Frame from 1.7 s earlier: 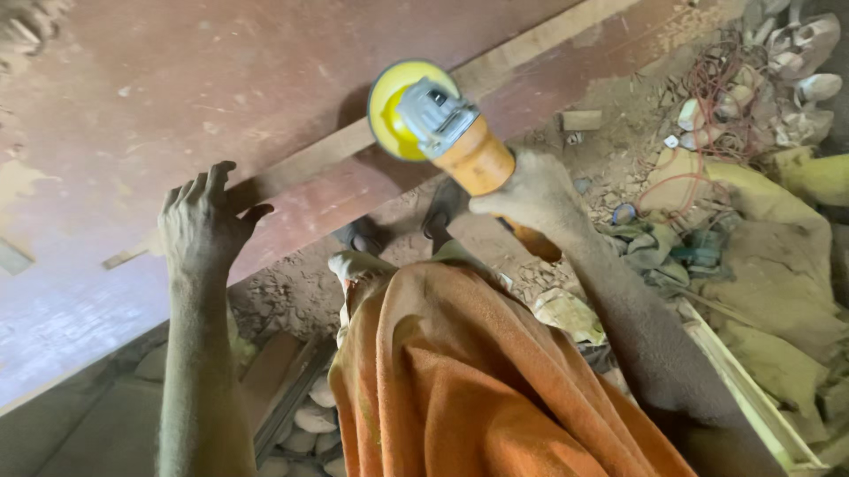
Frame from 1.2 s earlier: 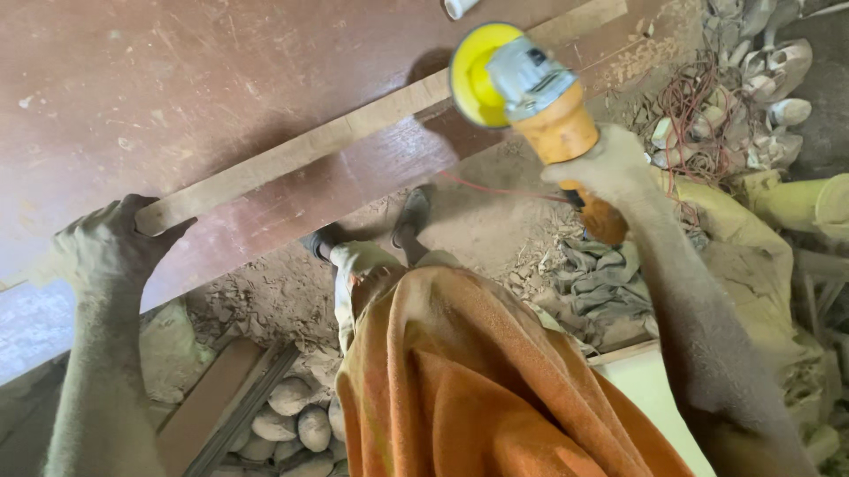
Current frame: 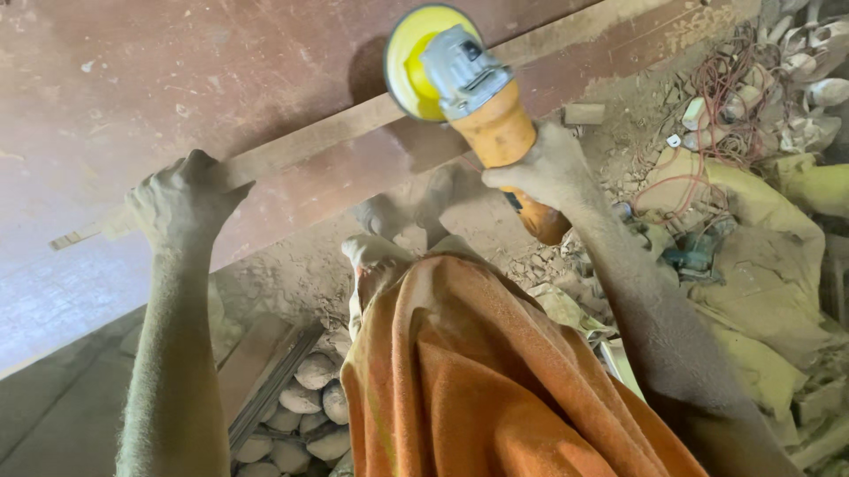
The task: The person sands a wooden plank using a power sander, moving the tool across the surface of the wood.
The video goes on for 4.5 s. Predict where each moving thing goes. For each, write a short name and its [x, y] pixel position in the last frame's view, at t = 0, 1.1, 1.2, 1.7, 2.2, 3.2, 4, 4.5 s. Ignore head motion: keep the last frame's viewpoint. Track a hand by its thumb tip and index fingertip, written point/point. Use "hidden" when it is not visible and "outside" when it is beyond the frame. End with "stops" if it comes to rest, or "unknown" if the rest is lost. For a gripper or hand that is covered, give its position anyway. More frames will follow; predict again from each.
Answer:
orange power sander with yellow disc: [480, 103] [587, 100] [612, 93] [642, 70] [539, 89] [408, 139] [539, 133] [674, 78]
long wooden plank: [378, 113] [354, 125] [347, 128] [360, 118] [355, 116] [345, 127] [359, 128] [353, 122]
left hand: [250, 183]/[213, 178] [209, 200]/[174, 186] [205, 204]/[170, 199] [204, 205]/[168, 203] [209, 197]/[172, 189] [239, 179]/[195, 164] [230, 195]/[188, 186] [193, 201]/[153, 197]
right hand: [491, 180]/[505, 158] [591, 174]/[610, 153] [610, 164]/[625, 140] [628, 138]/[638, 118] [542, 165]/[554, 144] [431, 207]/[452, 178] [547, 198]/[568, 168] [659, 142]/[673, 122]

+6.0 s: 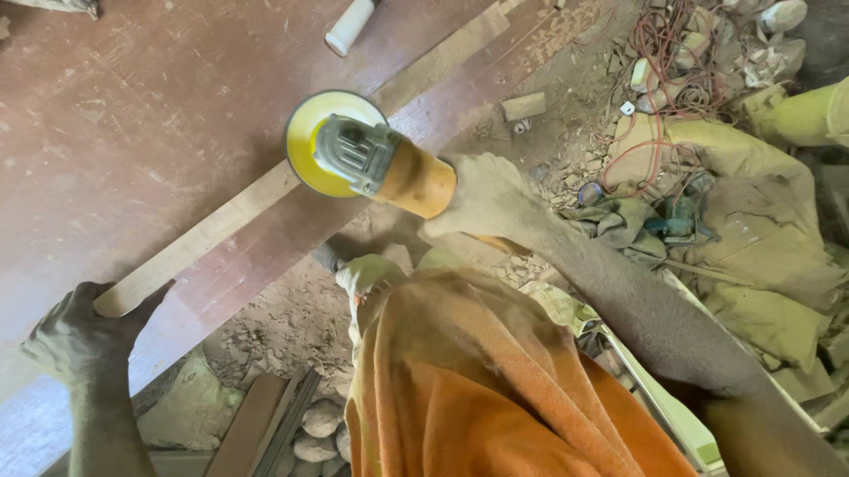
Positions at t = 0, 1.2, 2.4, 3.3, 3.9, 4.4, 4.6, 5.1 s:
orange power sander with yellow disc: [387, 168] [588, 42] [356, 153] [590, 52] [574, 35] [501, 69] [458, 95] [350, 164]
long wooden plank: [292, 174] [276, 181] [261, 186] [282, 186] [277, 181] [267, 185] [255, 187] [256, 186]
left hand: [153, 298]/[112, 301] [140, 324]/[98, 335] [153, 303]/[100, 321] [155, 319]/[116, 334] [150, 324]/[110, 341] [149, 317]/[97, 331] [145, 318]/[101, 334] [166, 290]/[112, 306]
right hand: [436, 230]/[447, 181] [591, 110]/[598, 90] [403, 217]/[414, 180] [598, 119]/[609, 87] [582, 104]/[587, 74] [516, 139]/[525, 110] [477, 163]/[477, 126] [392, 228]/[400, 199]

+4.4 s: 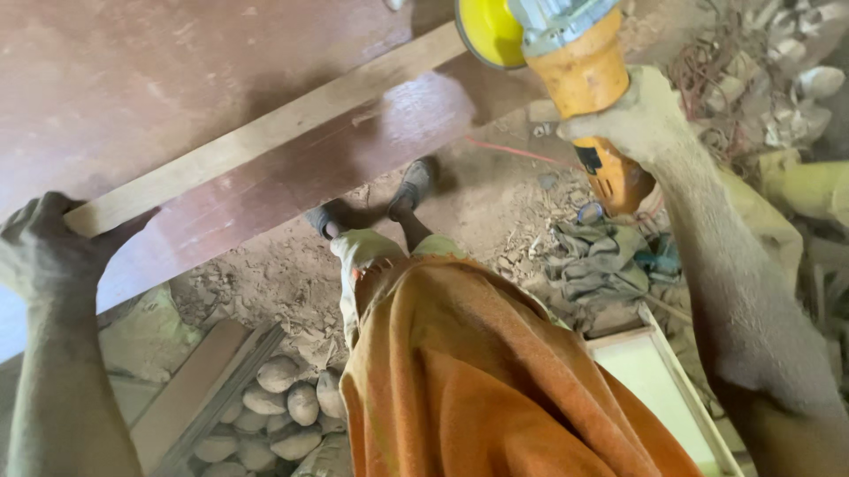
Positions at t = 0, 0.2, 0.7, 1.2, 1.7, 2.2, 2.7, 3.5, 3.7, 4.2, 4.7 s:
orange power sander with yellow disc: [574, 60] [527, 72] [399, 112] [378, 144] [616, 83] [635, 156] [639, 206] [477, 189] [404, 211] [313, 241] [329, 235]
long wooden plank: [292, 121] [280, 118] [285, 115] [305, 105] [331, 112] [371, 87] [387, 103] [372, 91] [375, 96] [365, 103] [375, 98]
left hand: [135, 221]/[75, 220] [131, 220]/[79, 224] [163, 195]/[101, 197] [216, 174]/[155, 174] [213, 191]/[157, 171] [58, 239]/[41, 217] [85, 259]/[80, 223] [119, 233]/[120, 214] [133, 240]/[121, 194] [161, 244]/[133, 189] [160, 250]/[130, 193]
right hand: [568, 134]/[583, 109] [526, 146]/[535, 110] [423, 189]/[437, 164] [408, 209]/[425, 184] [593, 149]/[602, 126] [603, 211]/[604, 195] [597, 252]/[603, 230] [475, 251]/[482, 214] [416, 265]/[418, 222] [347, 289]/[373, 243] [361, 292]/[388, 248]

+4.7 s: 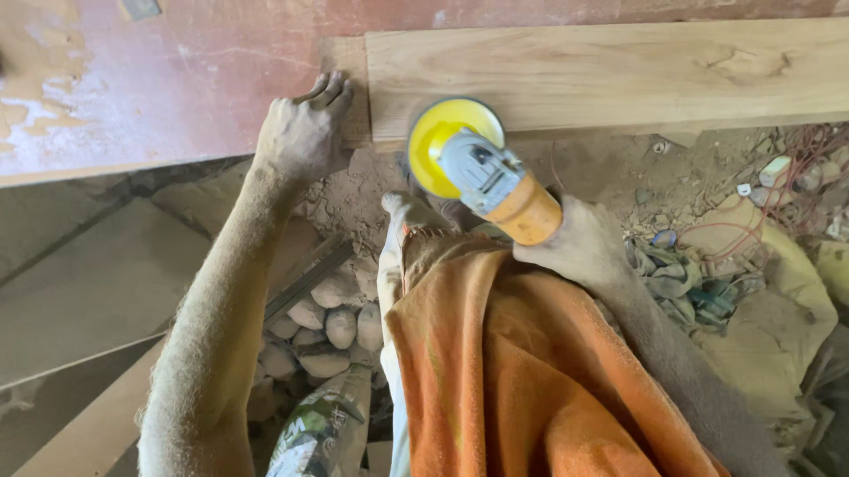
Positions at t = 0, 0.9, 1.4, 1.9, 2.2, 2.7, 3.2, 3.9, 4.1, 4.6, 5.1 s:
orange power sander with yellow disc: [501, 189] [681, 171] [502, 173] [522, 186] [649, 187] [614, 161] [474, 164] [684, 198] [717, 208] [809, 215] [701, 191]
long wooden plank: [624, 77] [616, 80] [628, 73] [635, 81] [631, 85] [631, 74] [636, 77] [546, 99] [505, 101] [463, 107] [503, 92]
left hand: [338, 142]/[344, 78] [320, 105]/[336, 75] [327, 121]/[343, 72] [316, 118]/[339, 72] [323, 114]/[340, 74] [334, 83]/[333, 82] [340, 109]/[352, 76] [293, 135]/[327, 77] [241, 144]/[277, 87] [203, 152]/[223, 88] [230, 147]/[270, 67]
right hand: [516, 253]/[551, 223] [655, 224]/[667, 199] [521, 229]/[546, 206] [534, 249]/[561, 215] [625, 248]/[651, 220] [605, 225]/[621, 188] [501, 226]/[533, 194] [661, 259]/[693, 235] [685, 262]/[710, 241] [758, 253]/[768, 241] [666, 246]/[683, 228]

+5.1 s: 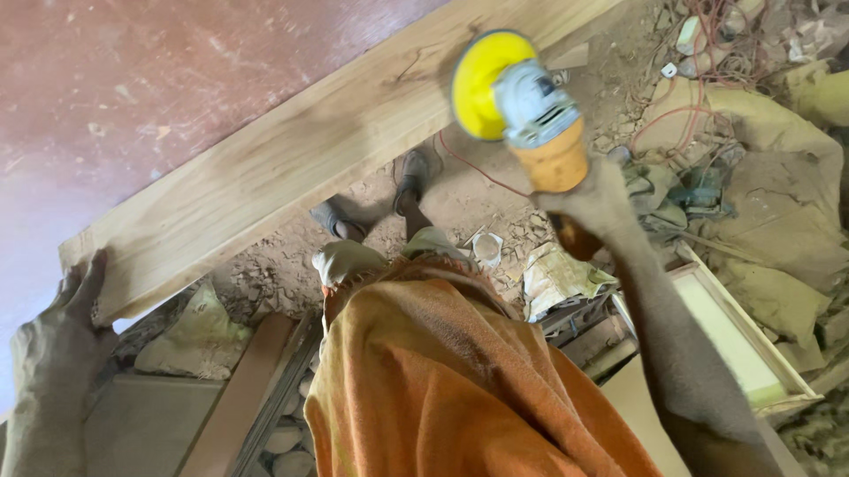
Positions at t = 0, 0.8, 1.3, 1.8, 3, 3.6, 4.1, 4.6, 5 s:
orange power sander with yellow disc: [541, 133] [510, 182] [690, 106] [514, 157] [313, 237] [621, 106] [648, 143] [488, 169] [354, 188]
long wooden plank: [338, 133] [341, 145] [353, 142] [389, 118] [402, 92] [419, 105] [395, 62] [378, 49] [343, 73]
left hand: [110, 331]/[98, 251] [111, 329]/[108, 259] [112, 328]/[105, 262] [108, 320]/[115, 244] [155, 246]/[157, 233] [149, 288]/[139, 234] [115, 228]/[91, 226] [127, 211]/[91, 209] [128, 214]/[78, 201]
right hand: [539, 199]/[548, 172] [516, 248]/[541, 205] [664, 168]/[664, 144] [513, 225]/[517, 193] [372, 282]/[386, 234] [619, 179]/[621, 159] [617, 204]/[622, 178] [491, 235]/[500, 202] [375, 248]/[386, 205]

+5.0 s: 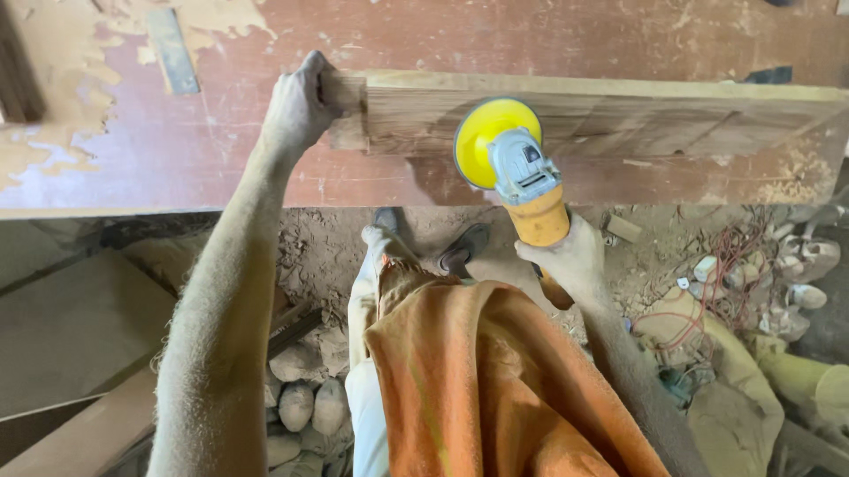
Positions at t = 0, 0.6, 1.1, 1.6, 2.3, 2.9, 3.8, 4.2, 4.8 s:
orange power sander with yellow disc: [528, 193] [437, 137] [591, 168] [613, 169] [683, 184] [816, 191] [538, 158] [623, 223] [723, 387]
long wooden plank: [577, 114] [575, 108] [596, 115] [584, 120] [523, 140] [468, 147] [564, 127] [551, 156] [530, 132]
left hand: [342, 107]/[325, 76] [335, 103]/[322, 68] [341, 104]/[325, 80] [345, 110]/[326, 91] [288, 126]/[265, 109] [260, 136]/[235, 121] [336, 127]/[318, 111] [348, 153]/[345, 118] [301, 136]/[342, 67]
right hand: [516, 245]/[538, 220] [453, 200]/[479, 166] [577, 227]/[591, 199] [587, 221]/[604, 190] [660, 235]/[685, 213] [775, 216]/[790, 199] [534, 205]/[552, 185] [588, 270]/[611, 248] [665, 397]/[675, 394]

